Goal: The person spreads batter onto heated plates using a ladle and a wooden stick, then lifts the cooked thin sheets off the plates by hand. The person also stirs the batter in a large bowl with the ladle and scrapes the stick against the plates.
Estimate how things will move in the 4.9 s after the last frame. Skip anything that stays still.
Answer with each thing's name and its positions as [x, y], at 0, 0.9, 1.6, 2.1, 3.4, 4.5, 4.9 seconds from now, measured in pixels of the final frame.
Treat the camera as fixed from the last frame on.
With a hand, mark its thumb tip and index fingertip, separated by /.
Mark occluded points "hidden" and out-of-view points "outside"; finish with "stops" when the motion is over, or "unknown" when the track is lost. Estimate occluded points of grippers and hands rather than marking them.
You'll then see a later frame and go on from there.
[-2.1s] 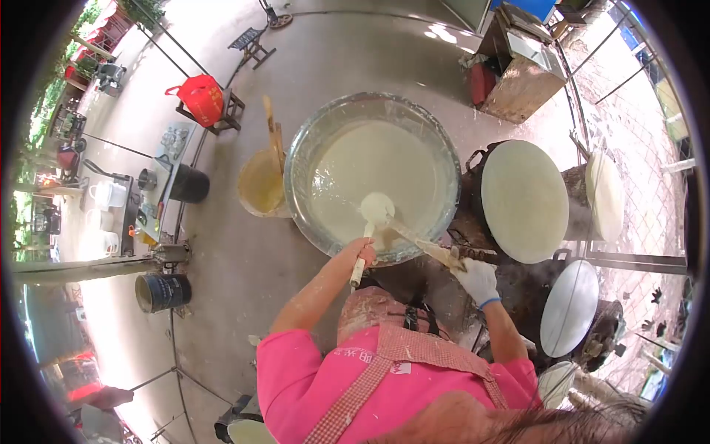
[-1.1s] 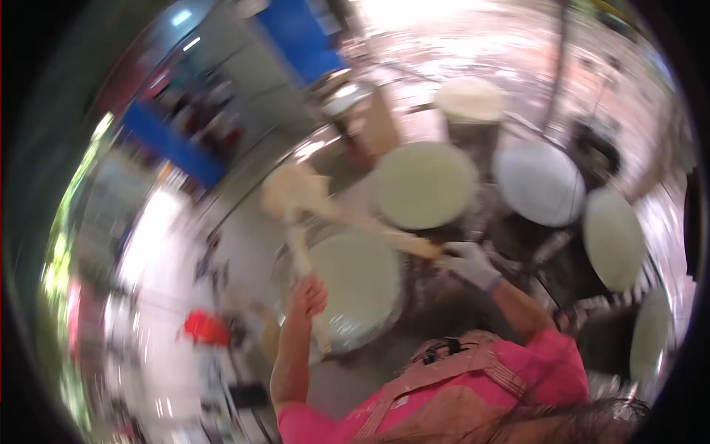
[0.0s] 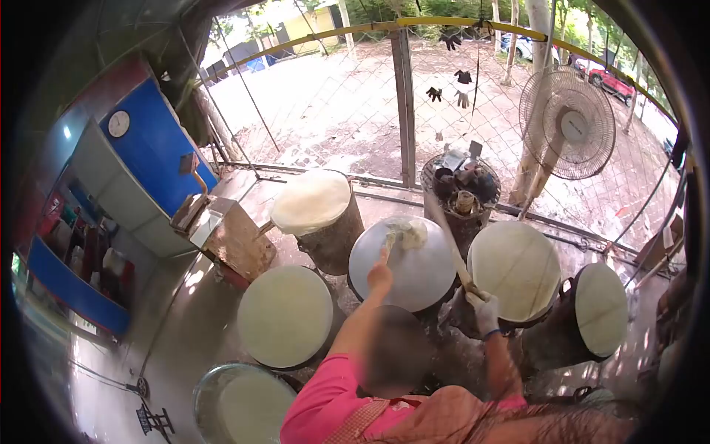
metal ladle with pale handle: [388, 244] [342, 313] [339, 329] [339, 357] [340, 391] [320, 409] [334, 401]
long flat wooden spreading stick: [454, 250] [440, 255] [429, 244] [403, 224] [396, 250] [384, 318] [391, 314]
left hand: [384, 268]/[381, 249] [340, 338]/[335, 318] [351, 352]/[337, 334] [360, 378]/[348, 370] [365, 405]/[356, 405] [326, 441]/[328, 422] [332, 424]/[327, 434]
right hand: [463, 297]/[464, 291] [449, 276]/[448, 274] [452, 258]/[448, 258] [435, 237]/[434, 239] [430, 242]/[426, 245] [407, 345]/[411, 340] [421, 340]/[424, 337]

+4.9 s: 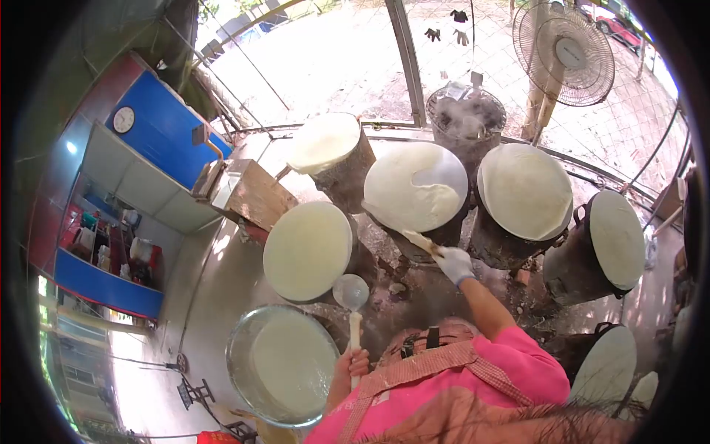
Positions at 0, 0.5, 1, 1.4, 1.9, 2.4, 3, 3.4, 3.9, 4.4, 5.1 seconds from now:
metal ladle with pale handle: [355, 322] [367, 313] [389, 303] [364, 313] [348, 308] [375, 217] [384, 256] [414, 292] [378, 302] [351, 293] [344, 305]
long flat wooden spreading stick: [405, 231] [448, 203] [451, 168] [447, 186] [449, 176] [473, 198] [421, 216] [455, 181] [491, 119] [378, 74] [342, 82]
thin round cooked sheet: [525, 191] [525, 191] [525, 191] [525, 191] [525, 191] [525, 191] [525, 191] [525, 191] [536, 188] [466, 110] [317, 139]
left hand: [354, 347]/[350, 358] [370, 311]/[364, 321] [399, 325]/[393, 331] [361, 350]/[353, 360] [350, 323]/[345, 331] [386, 228]/[378, 234] [385, 263]/[386, 267] [409, 302]/[404, 313] [375, 315]/[369, 328] [352, 307]/[354, 305] [353, 312]/[357, 314]
right hand: [436, 256]/[439, 253] [470, 238]/[471, 237] [457, 174]/[463, 179] [464, 204]/[462, 202] [465, 196]/[467, 197] [484, 220]/[486, 218] [455, 270]/[462, 258] [487, 219]/[497, 216] [525, 150]/[530, 152] [421, 76]/[425, 77] [342, 111]/[344, 116]

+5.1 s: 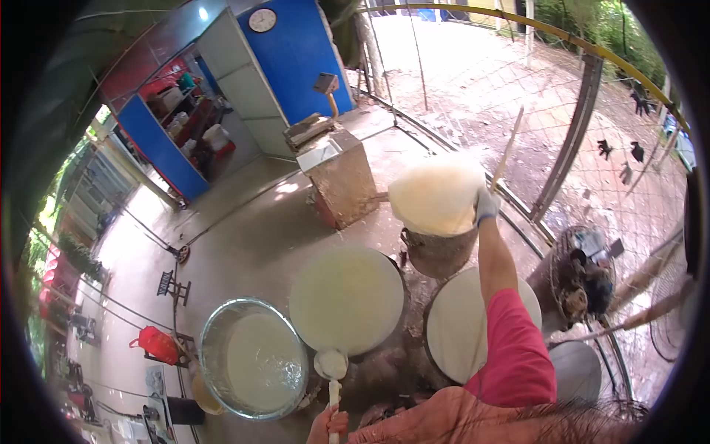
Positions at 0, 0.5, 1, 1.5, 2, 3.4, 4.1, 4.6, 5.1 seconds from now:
metal ladle with pale handle: [334, 391] [323, 401] [263, 386] [247, 398] [89, 363] [572, 394] [528, 387] [507, 389] [502, 393]
long flat wooden spreading stick: [505, 155] [496, 172] [297, 348] [282, 400] [156, 333] outside [574, 430] [556, 415] [565, 408]
left hand: [336, 402]/[337, 409] [321, 409]/[324, 422] [268, 402]/[268, 403] [253, 401]/[246, 409] [102, 378]/[107, 383] [556, 401]/[564, 390] [498, 403]/[518, 385] [478, 406]/[499, 385] [474, 418]/[489, 393]
right hand: [482, 189]/[480, 195] [485, 210]/[493, 218] [319, 352]/[323, 342] [304, 415]/[315, 411] [210, 381]/[212, 369] outside outside [536, 434]/[538, 430] [550, 440]/[552, 435]

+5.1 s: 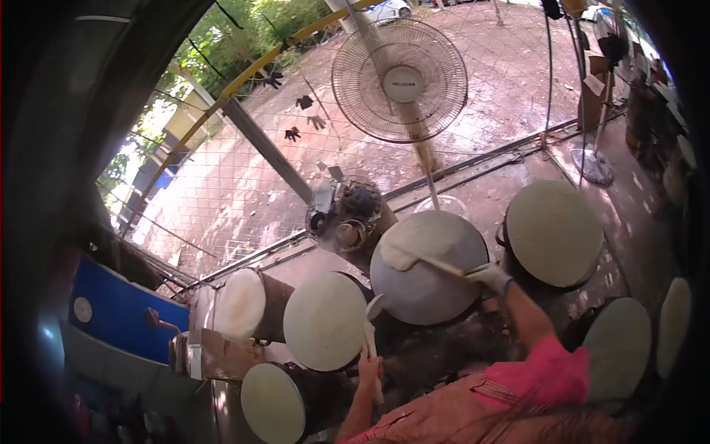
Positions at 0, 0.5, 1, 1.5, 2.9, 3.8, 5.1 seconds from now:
metal ladle with pale handle: [369, 331] [377, 372] [375, 388] [378, 398] [346, 439] [365, 420] [367, 409]
long flat wooden spreading stick: [433, 262] [431, 236] [416, 265] [425, 284] [419, 341] [481, 291] [465, 282]
left hand: [381, 360]/[365, 341] [394, 395]/[380, 381] [391, 407]/[379, 396] [394, 414]/[387, 407] outside [370, 442]/outside [368, 425]/[363, 434]
right hand: [467, 278]/[465, 274] [466, 252]/[465, 252] [456, 265]/[453, 262] [472, 272]/[468, 271] [437, 364]/[441, 358] [492, 320]/[495, 317] [484, 307]/[485, 300]

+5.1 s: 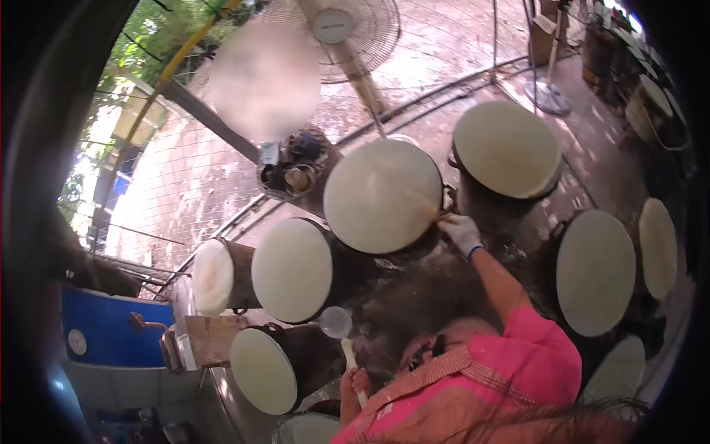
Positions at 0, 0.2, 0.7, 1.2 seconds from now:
metal ladle with pale handle: [347, 350] [346, 341] [348, 251] [352, 307]
long flat wooden spreading stick: [419, 202] [414, 188] [439, 202] [379, 262]
left hand: [352, 367]/[350, 378] [350, 358]/[348, 368] [362, 256]/[357, 264] [356, 314]/[361, 328]
right hand: [444, 225]/[444, 219] [437, 197]/[440, 195] [462, 223]/[466, 223] [438, 286]/[439, 279]

